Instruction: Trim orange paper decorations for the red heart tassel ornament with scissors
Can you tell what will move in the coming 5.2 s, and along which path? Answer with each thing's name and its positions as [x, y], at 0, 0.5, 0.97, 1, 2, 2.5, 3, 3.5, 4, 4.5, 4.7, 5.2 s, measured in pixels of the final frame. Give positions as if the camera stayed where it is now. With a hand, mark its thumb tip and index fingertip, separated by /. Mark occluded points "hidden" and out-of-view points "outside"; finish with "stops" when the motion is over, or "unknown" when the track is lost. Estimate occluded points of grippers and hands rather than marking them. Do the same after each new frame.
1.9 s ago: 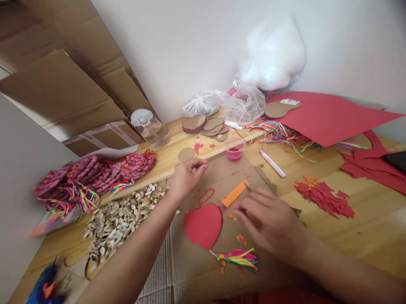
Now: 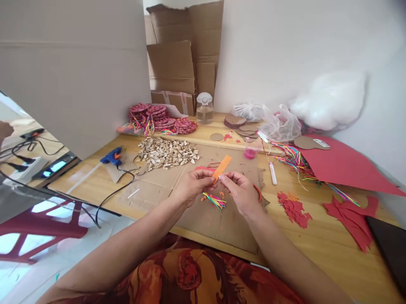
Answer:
right hand: [222, 175]/[220, 178] [219, 178]/[219, 180] [219, 178]/[218, 180] [219, 178]/[218, 180] [219, 180]/[218, 179] [220, 179]/[219, 179] [218, 180]/[218, 179] [219, 180]/[219, 180] [220, 180]/[221, 181] [218, 180]/[219, 182] [219, 180]/[220, 183] [218, 183]/[218, 183]

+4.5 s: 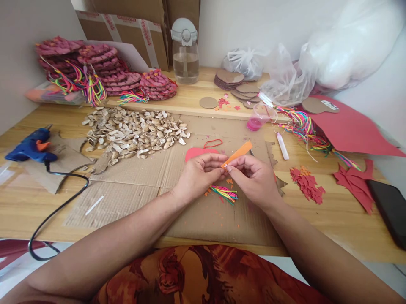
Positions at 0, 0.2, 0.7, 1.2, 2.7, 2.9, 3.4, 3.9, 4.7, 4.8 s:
orange paper strip: [238, 154] [237, 154] [237, 153] [235, 151] [242, 158] [243, 158] [245, 159] stops
left hand: [230, 170]/[228, 159] [229, 170]/[228, 160] [227, 168]/[226, 162] [225, 164]/[222, 156] [230, 170]/[230, 162] [228, 169]/[229, 163] [221, 167]/[225, 166] [222, 166]/[228, 165] [226, 167]/[227, 167] [226, 164]/[224, 166]
right hand: [227, 167]/[229, 170] [227, 167]/[229, 170] [226, 171]/[226, 170] [238, 158]/[236, 161] [231, 164]/[229, 167] [230, 165]/[228, 169] [231, 166]/[227, 170] [232, 164]/[227, 166] [235, 163]/[227, 163] [235, 163]/[229, 163]

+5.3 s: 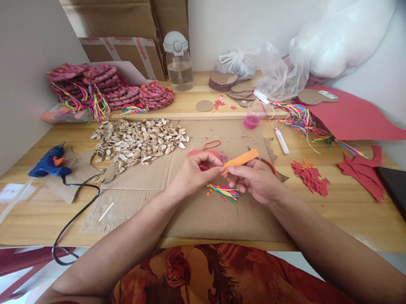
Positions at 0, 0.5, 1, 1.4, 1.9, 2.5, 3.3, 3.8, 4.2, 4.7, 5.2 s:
left hand: [226, 168]/[223, 169] [229, 173]/[224, 170] [224, 169]/[225, 166] [222, 175]/[224, 169] [226, 174]/[225, 169] [227, 172]/[225, 164] [223, 170]/[226, 162] [221, 171]/[224, 164] [219, 172]/[225, 168] [219, 171]/[222, 168] [225, 166]/[220, 159]

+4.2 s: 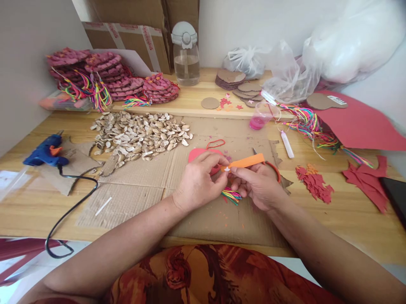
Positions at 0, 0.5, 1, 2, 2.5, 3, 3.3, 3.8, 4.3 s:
small white paper star: [226, 169] [226, 168] [227, 168] [227, 168] [230, 163] [225, 166] [224, 164] [222, 160] [225, 164]
left hand: [223, 172]/[229, 168] [223, 171]/[226, 169] [229, 167]/[225, 159] [228, 166]/[225, 164] [228, 161]/[228, 165] [229, 165]/[224, 169] [227, 161]/[221, 165] [228, 158]/[221, 163] [231, 163]/[224, 165]
right hand: [230, 169]/[228, 172] [231, 168]/[228, 171] [231, 168]/[228, 170] [233, 167]/[228, 171] [236, 164]/[232, 169] [234, 162]/[231, 170] [244, 155]/[240, 162] [250, 152]/[241, 162] [238, 160]/[235, 168]

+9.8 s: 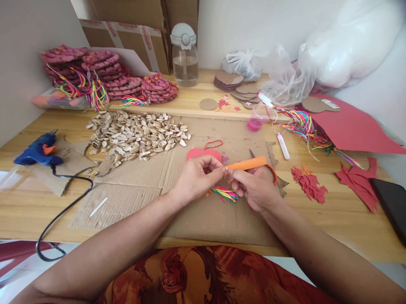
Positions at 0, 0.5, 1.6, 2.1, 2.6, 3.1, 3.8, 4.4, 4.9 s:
orange paper strip: [246, 164] [244, 164] [246, 162] [247, 162] [247, 162] [249, 161] [256, 157] [260, 158] [261, 162]
small white paper star: [226, 169] [225, 170] [229, 167] [230, 167] [230, 167] [229, 166] [236, 160] stops
left hand: [227, 169]/[222, 173] [227, 167]/[222, 174] [229, 168]/[227, 165] [229, 165]/[225, 167] [231, 168]/[227, 168] [228, 164]/[225, 168] [222, 158]/[225, 166] [220, 159]/[226, 164] [221, 162]/[232, 154]
right hand: [226, 170]/[229, 176] [226, 170]/[226, 178] [232, 168]/[232, 174] [234, 166]/[233, 173] [231, 166]/[231, 173] [231, 165]/[232, 173] [238, 159]/[238, 166] [240, 158]/[242, 164] [235, 162]/[243, 161]

